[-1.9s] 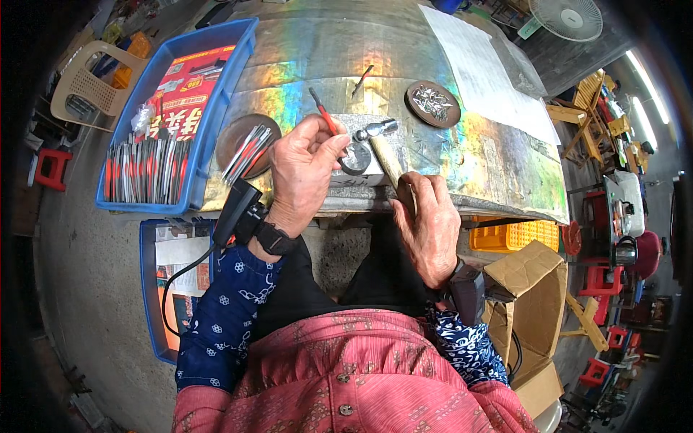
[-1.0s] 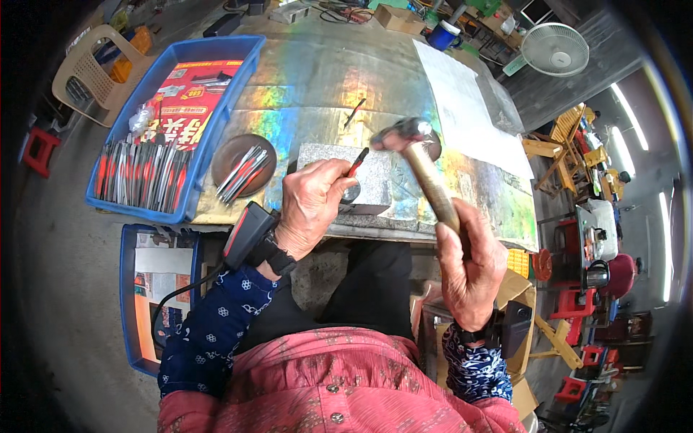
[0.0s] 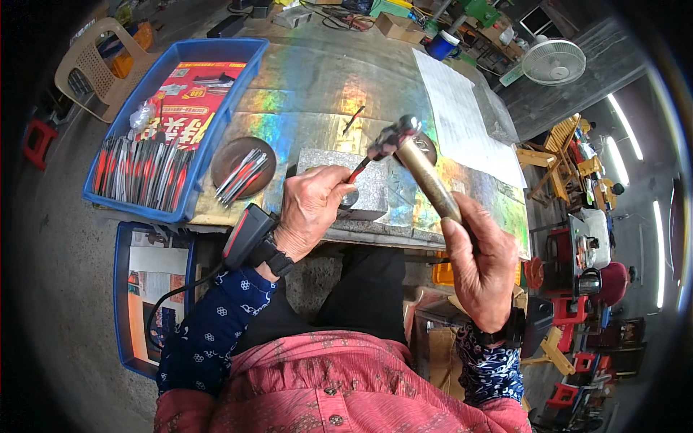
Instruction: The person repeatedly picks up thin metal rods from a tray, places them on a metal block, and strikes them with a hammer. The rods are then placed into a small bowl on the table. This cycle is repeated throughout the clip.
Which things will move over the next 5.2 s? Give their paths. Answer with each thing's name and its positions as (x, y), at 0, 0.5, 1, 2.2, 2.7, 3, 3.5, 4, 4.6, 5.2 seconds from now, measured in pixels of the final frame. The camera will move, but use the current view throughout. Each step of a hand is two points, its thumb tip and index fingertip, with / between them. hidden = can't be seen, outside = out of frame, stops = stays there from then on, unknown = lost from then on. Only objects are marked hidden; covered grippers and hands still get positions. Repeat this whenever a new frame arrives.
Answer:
ball-peen hammer with wooden handle: (424, 179) (426, 177) (468, 172) (383, 204) (372, 202) (371, 201) (370, 198) (371, 198) (380, 203) (380, 203)
thin red and silver metal rod: (354, 176) (353, 176) (354, 176) (267, 156) (242, 162) (241, 166) hidden hidden hidden hidden
left hand: (349, 184)/(347, 173) (350, 185)/(347, 173) (349, 184)/(346, 174) (280, 165)/(283, 160) (258, 171)/(256, 164) (236, 171)/(237, 160) (228, 186)/(229, 181) (184, 163)/(187, 145) (178, 165)/(180, 142) (163, 174)/(156, 167)
right hand: (446, 227)/(450, 198) (452, 225)/(454, 196) (476, 215)/(480, 179) (390, 234)/(401, 205) (380, 237)/(393, 207) (381, 236)/(393, 210) (380, 238)/(394, 211) (383, 237)/(395, 212) (386, 232)/(398, 214) (430, 212)/(432, 204)

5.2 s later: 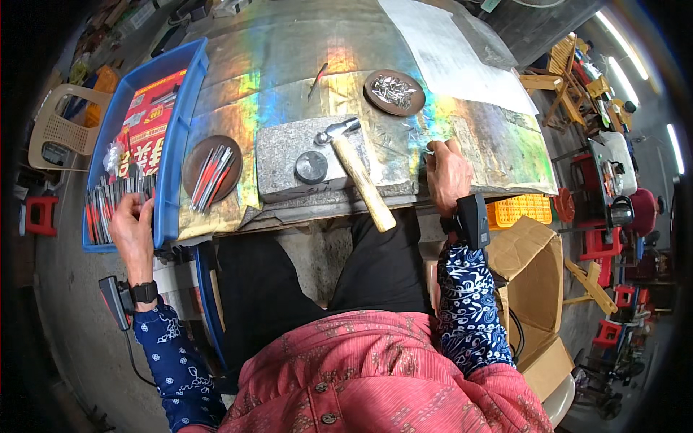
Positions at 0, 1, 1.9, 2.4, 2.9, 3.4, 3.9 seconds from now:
thin red and silver metal rod: hidden (219, 172) (268, 158) (279, 177) stops
left hand: (148, 200)/(140, 196) (220, 166)/(221, 156) (278, 166)/(276, 153) (289, 182)/(299, 171) (290, 188)/(299, 172) stops
right hand: (432, 158)/(432, 149) (430, 156)/(431, 152) (373, 196)/(375, 190) (339, 212)/(337, 201) (342, 208)/(342, 205) (344, 206)/(344, 204) (335, 205)/(340, 201)

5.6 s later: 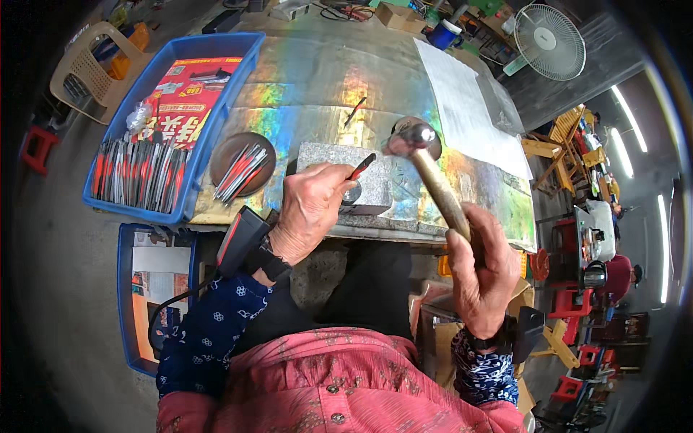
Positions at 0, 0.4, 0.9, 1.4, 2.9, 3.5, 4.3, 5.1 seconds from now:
ball-peen hammer with wooden handle: (435, 184) (554, 181) (440, 179) (434, 175) (386, 197) (373, 195) (371, 191) (378, 196)
thin red and silver metal rod: (355, 174) (357, 174) (357, 175) (355, 175) (260, 153) hidden hidden hidden
left hand: (349, 182)/(350, 171) (350, 182)/(351, 170) (350, 182)/(351, 171) (349, 181)/(349, 171) (274, 167)/(279, 156) (223, 187)/(226, 181) (182, 166)/(184, 146) (151, 182)/(149, 177)
right hand: (454, 234)/(466, 206) (526, 263)/(543, 214) (463, 238)/(467, 203) (457, 232)/(458, 197) (396, 227)/(404, 198) (382, 229)/(393, 199) (381, 231)/(394, 198) (427, 195)/(429, 188)

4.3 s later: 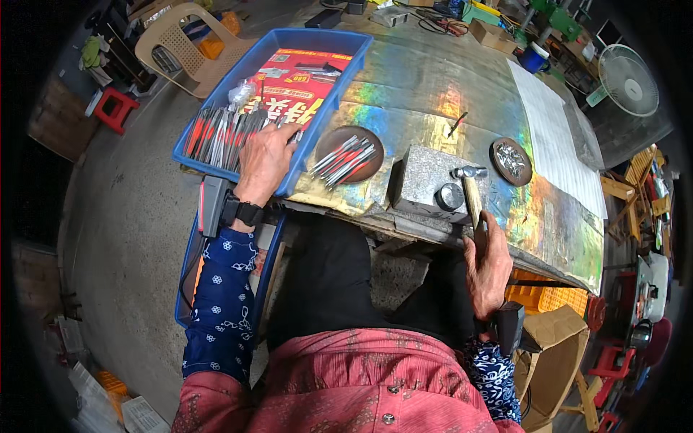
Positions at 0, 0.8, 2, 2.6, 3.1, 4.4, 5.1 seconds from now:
thin red and silver metal rod: hidden hidden (430, 168) (431, 174) (431, 183) (420, 184) (438, 156)
left hand: (290, 144)/(294, 127) (256, 152)/(254, 147) (423, 175)/(429, 162) (434, 185)/(433, 176) (439, 196)/(442, 189) (433, 199)/(435, 190) (444, 170)/(445, 164)
right hand: (471, 239)/(488, 210) (513, 215)/(516, 209) (519, 225)/(521, 221) (497, 227)/(499, 224) (460, 232)/(461, 223) (449, 227)/(454, 226) (467, 238)/(484, 209)

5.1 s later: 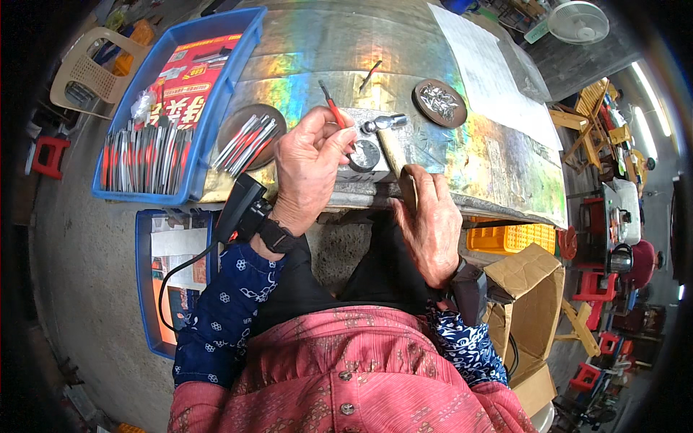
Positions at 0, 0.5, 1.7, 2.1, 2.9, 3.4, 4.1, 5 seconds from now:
ball-peen hammer with wooden handle: (394, 155) (392, 156) (489, 133) (460, 133) (461, 151) (421, 162) (391, 157) (391, 158)
thin red and silver metal rod: (338, 117) (336, 119) (367, 140) (367, 140) (365, 139) (325, 101) (221, 130) hidden
left hand: (350, 131)/(350, 123) (347, 133)/(347, 126) (363, 149)/(361, 133) (363, 149)/(360, 134) (362, 148)/(360, 134) (337, 115)/(337, 109) (230, 145)/(229, 132) (250, 154)/(241, 135)
right hand: (398, 203)/(412, 167) (394, 204)/(410, 167) (505, 222)/(521, 173) (501, 209)/(505, 164) (476, 203)/(484, 174) (435, 198)/(445, 177) (398, 199)/(411, 166) (398, 202)/(413, 166)

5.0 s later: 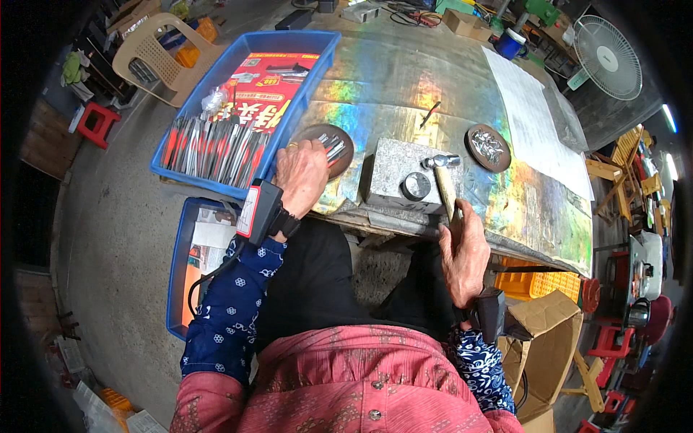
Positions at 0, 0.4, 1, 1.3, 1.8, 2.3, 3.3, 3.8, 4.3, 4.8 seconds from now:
bunch of red and silver metal rods: (326, 152) (327, 148) (329, 130) (317, 123) (300, 139) (165, 253) (204, 312) hidden hidden hidden
left hand: (321, 167)/(315, 148) (318, 153)/(314, 147) (334, 137)/(324, 126) (330, 127)/(323, 119) (327, 129)/(314, 127) (173, 244)/(164, 249) (225, 308)/(212, 307) (180, 231)/(174, 224) (219, 156)/(212, 149) (215, 153)/(209, 148)
right hand: (445, 229)/(462, 200) (446, 227)/(461, 200) (446, 227)/(461, 199) (444, 229)/(461, 200) (448, 223)/(466, 194) (463, 216)/(471, 191) (460, 208)/(473, 181) (456, 219)/(469, 187) (447, 226)/(464, 194) (443, 227)/(463, 194)

